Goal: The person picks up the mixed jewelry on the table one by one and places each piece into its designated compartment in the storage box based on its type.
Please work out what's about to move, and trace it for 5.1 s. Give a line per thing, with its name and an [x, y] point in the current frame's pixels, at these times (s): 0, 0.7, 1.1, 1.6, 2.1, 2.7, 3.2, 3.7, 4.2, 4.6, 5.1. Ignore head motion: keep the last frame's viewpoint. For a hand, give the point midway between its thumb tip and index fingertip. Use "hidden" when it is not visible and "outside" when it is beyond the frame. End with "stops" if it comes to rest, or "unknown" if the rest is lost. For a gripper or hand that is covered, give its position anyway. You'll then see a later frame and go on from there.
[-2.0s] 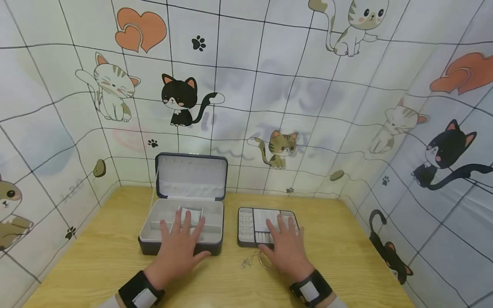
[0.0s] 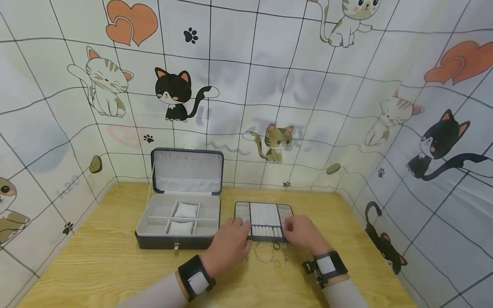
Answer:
small silver stud earring: [286, 246] [286, 246] [286, 246] hidden hidden hidden hidden hidden [282, 245] [281, 237] [278, 227]
right hand: [290, 234] [294, 241] [295, 246] [290, 247] [290, 245] [289, 249] [289, 247] [288, 244] [288, 246] [284, 236] [282, 230]

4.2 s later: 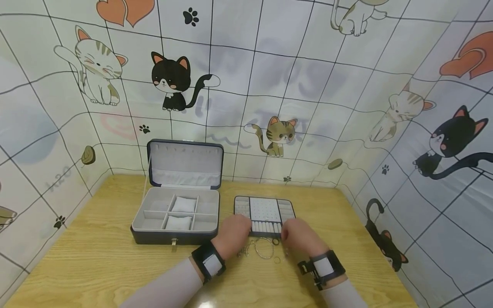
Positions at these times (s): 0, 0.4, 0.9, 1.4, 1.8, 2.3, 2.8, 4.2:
small silver stud earring: [283, 242] [282, 234] [280, 223] [278, 221] [279, 217] [281, 215] [279, 214] [272, 211]
right hand: [289, 243] [286, 233] [283, 226] [283, 223] [284, 218] [286, 217] [283, 215] [276, 213]

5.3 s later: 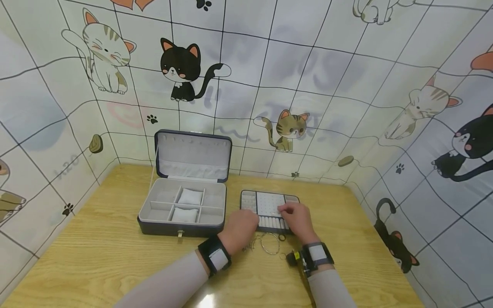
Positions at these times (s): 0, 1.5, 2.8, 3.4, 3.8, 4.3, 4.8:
right hand: [282, 211] [282, 213] [289, 212] [295, 211] [290, 216] [288, 222] [292, 233]

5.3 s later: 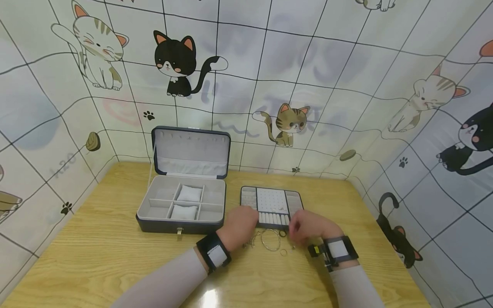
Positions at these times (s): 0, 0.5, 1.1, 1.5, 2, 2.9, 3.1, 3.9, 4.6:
small silver stud earring: [293, 248] [293, 248] [291, 248] [289, 247] [289, 242] [280, 225] [280, 222] [277, 214] [278, 206]
right hand: [299, 242] [299, 246] [297, 248] [297, 245] [297, 242] [283, 227] [283, 223] [283, 214] [282, 205]

